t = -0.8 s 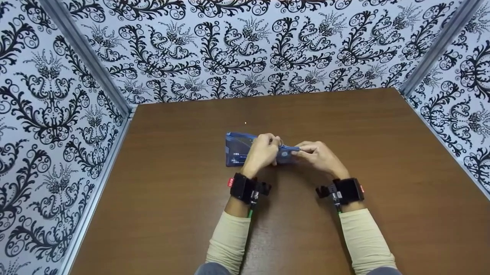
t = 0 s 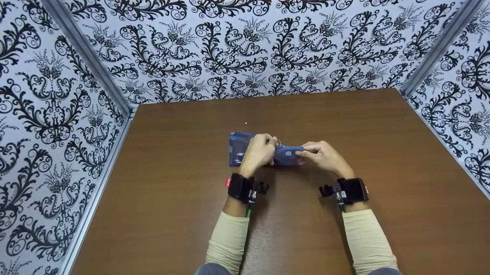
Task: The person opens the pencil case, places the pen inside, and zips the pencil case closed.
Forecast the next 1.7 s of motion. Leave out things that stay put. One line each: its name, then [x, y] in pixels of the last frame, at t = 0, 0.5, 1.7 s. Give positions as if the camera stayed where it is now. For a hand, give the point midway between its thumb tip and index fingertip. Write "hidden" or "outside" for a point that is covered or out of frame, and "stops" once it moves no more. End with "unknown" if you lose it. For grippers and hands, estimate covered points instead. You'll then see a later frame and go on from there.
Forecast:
blue mesh pencil case: [267, 153] [272, 154] [281, 154]
left hand: [279, 144] [272, 143] [254, 140]
right hand: [298, 157] [302, 157] [312, 155]

